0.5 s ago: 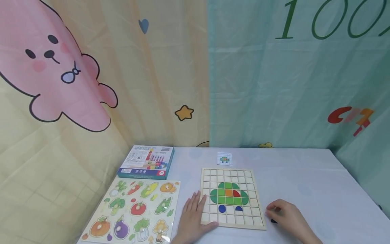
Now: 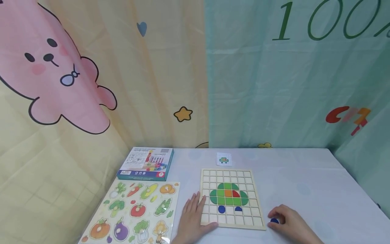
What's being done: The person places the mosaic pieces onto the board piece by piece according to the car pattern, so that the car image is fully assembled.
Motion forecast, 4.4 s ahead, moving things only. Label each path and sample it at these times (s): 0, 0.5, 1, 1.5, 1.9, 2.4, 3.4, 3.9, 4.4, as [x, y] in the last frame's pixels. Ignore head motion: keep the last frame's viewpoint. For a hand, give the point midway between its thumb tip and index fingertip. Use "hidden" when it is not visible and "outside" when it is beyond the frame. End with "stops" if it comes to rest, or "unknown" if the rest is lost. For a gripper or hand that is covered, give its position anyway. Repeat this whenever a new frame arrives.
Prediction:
blue semicircle mosaic piece: [275, 221] [274, 222] [274, 222] [260, 215] [246, 212] [239, 212] stops
right hand: [268, 223] [273, 224] [272, 225] [258, 218] [246, 216] [239, 215] stops

